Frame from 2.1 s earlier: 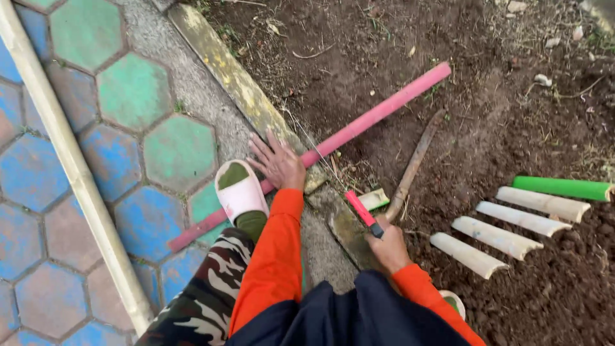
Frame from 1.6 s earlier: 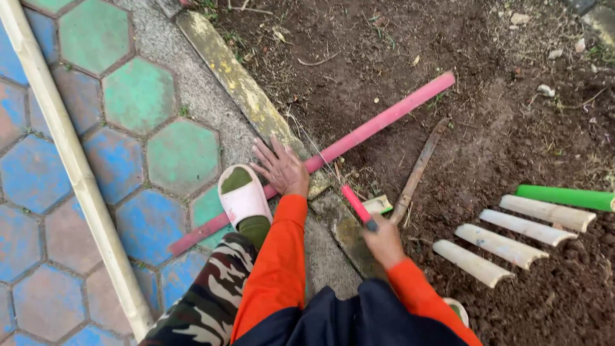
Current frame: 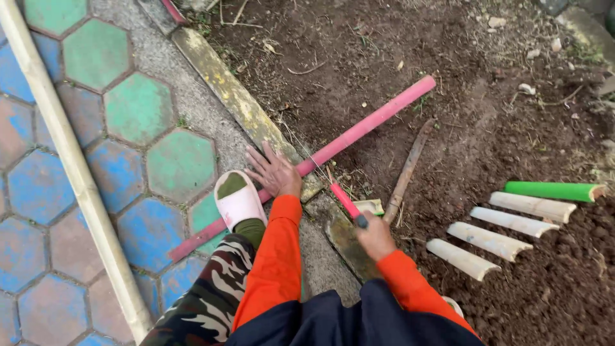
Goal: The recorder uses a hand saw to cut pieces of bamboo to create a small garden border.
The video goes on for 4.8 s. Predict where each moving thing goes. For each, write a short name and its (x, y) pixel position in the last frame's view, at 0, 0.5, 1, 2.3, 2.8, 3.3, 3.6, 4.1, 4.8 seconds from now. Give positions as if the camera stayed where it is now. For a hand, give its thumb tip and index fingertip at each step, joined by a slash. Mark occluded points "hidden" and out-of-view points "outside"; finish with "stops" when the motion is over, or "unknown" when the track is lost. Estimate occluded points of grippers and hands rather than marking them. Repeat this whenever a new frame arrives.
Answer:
hand saw with red and black handle: (331, 184) (347, 200) (358, 214) (371, 196) (322, 239) (318, 243) stops
shorter pink bamboo slat with white-spotted dark underside: (375, 119) (375, 119) (375, 121) (351, 50) (305, 118) (491, 218) outside outside outside
left hand: (281, 153)/(264, 140) (295, 135)/(277, 122) (359, 137)/(357, 117) (362, 59)/(347, 47) (263, 93)/(320, 55) (485, 194)/(511, 169) outside outside outside
right hand: (358, 231)/(364, 225) (369, 246)/(377, 242) (367, 248)/(372, 230) (380, 244)/(384, 231) (351, 277)/(359, 262) (427, 281)/(421, 259) outside outside outside

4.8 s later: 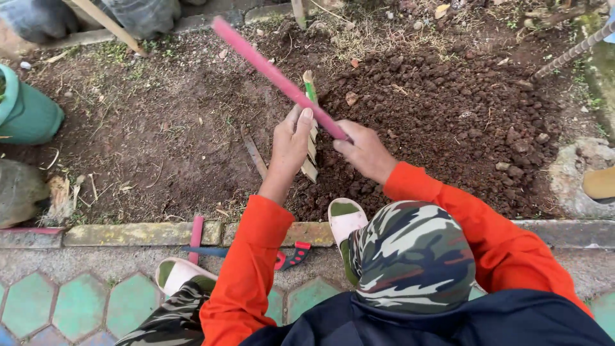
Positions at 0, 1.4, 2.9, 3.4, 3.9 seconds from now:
shorter pink bamboo slat with white-spotted dark underside: (283, 84) (550, 206) outside (606, 199) (610, 177)
left hand: (307, 111)/(306, 104) (235, 168)/(229, 152) unknown
right hand: (338, 143)/(334, 126) (547, 244)/(555, 242) outside outside outside

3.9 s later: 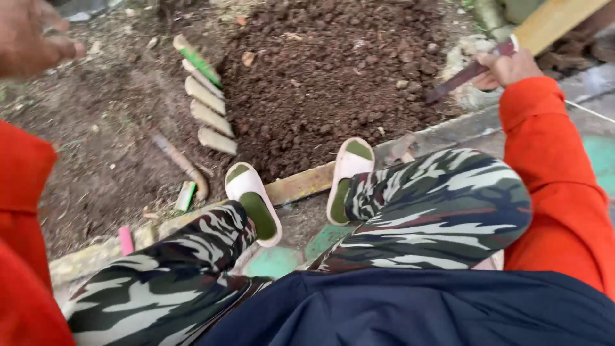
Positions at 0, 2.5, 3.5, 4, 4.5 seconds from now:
hand saw with red and black handle: (182, 247) (182, 247) (182, 247) (182, 247) (197, 243)
shorter pink bamboo slat with white-spotted dark underside: (471, 72) (132, 278) (143, 253) (143, 255) (147, 250)
right hand: (480, 58)/(480, 69) (280, 90)/(261, 84) (238, 169)/(229, 172) (203, 228)/(192, 236) (238, 242)/(220, 248)

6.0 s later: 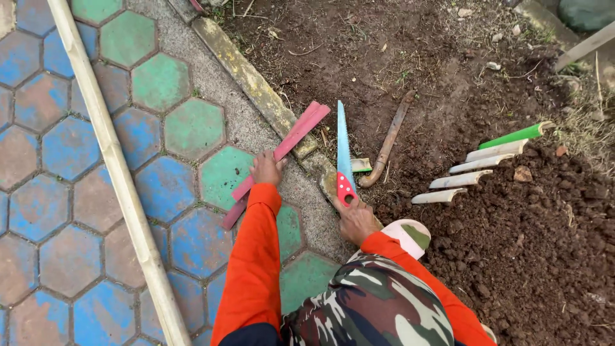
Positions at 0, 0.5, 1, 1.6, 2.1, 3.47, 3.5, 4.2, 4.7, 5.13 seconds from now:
hand saw with red and black handle: (344, 171) (367, 162) (390, 156) (381, 151) (385, 162) (393, 176) (393, 176) (391, 178) (383, 178) (373, 171)
shorter pink bamboo slat with white-spotted dark underside: (277, 152) (268, 151) (279, 149) (263, 155) (243, 162) (243, 162) (243, 162) (253, 171) (251, 168) (259, 164)
longer pink bamboo slat: (276, 167) (276, 167) (272, 173) (288, 148) (304, 155) (295, 154) stops
left hand: (286, 162)/(271, 154) (284, 161)/(271, 154) (293, 155)/(282, 143) (263, 146)/(267, 154) (292, 157)/(296, 165) (288, 179)/(287, 171) (287, 179)/(287, 170) (282, 184)/(283, 162) (289, 179)/(280, 159) (281, 181)/(276, 161)
right hand: (343, 218)/(338, 197) (376, 196)/(375, 181) (393, 196)/(404, 179) (388, 197)/(399, 178) (392, 207)/(404, 187) (398, 219)/(412, 202) (399, 219)/(412, 202) (397, 221)/(411, 205) (391, 220)/(405, 201) (382, 217)/(392, 197)

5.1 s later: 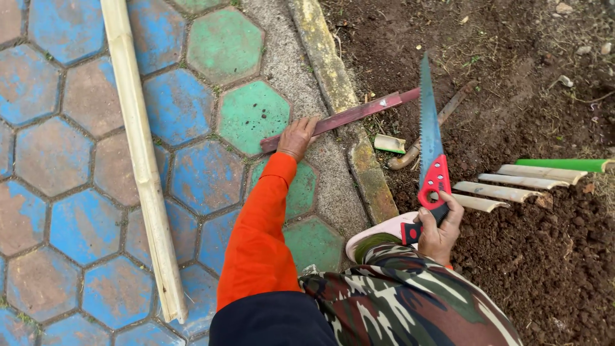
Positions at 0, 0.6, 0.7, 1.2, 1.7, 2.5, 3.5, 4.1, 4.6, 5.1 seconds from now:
hand saw with red and black handle: (432, 161) (420, 153) (418, 152) (408, 151) (406, 150) (402, 151) (397, 145) (385, 119) (395, 122) (395, 143)
shorter pink bamboo slat with white-spotted dark underside: (332, 122) (346, 121) (349, 122) (339, 116) (333, 92) (315, 86) stops
longer pink bamboo slat: (348, 118) (348, 118) (348, 118) (348, 118) (348, 118) (328, 119) (323, 110) (323, 110) (324, 105) (325, 104)
left hand: (314, 139)/(316, 115) (311, 138)/(312, 118) (312, 136)/(313, 118) (300, 133)/(298, 119) (300, 120)/(287, 113) (339, 109)/(320, 111) (338, 104)/(312, 108) stops
right hand: (425, 211)/(443, 194) (418, 199)/(445, 181) (420, 198)/(440, 182) (415, 197)/(429, 181) (409, 192)/(423, 177) (407, 194)/(419, 177) (403, 182)/(411, 171) (396, 164)/(406, 155) (401, 168)/(410, 157) (400, 179)/(409, 174)

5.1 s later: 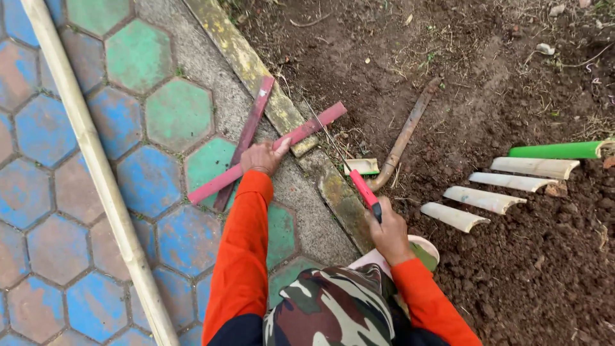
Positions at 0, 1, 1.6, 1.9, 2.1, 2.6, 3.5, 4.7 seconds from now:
hand saw with red and black handle: (351, 171) (335, 149) (348, 167) (349, 163) (335, 139) (334, 133) (350, 165) (350, 165)
right hand: (365, 208)/(373, 200) (357, 192)/(365, 179) (363, 204)/(372, 190) (362, 201)/(371, 191) (356, 187)/(366, 176) (354, 184)/(365, 175) (362, 199)/(369, 188) (360, 199)/(370, 189)

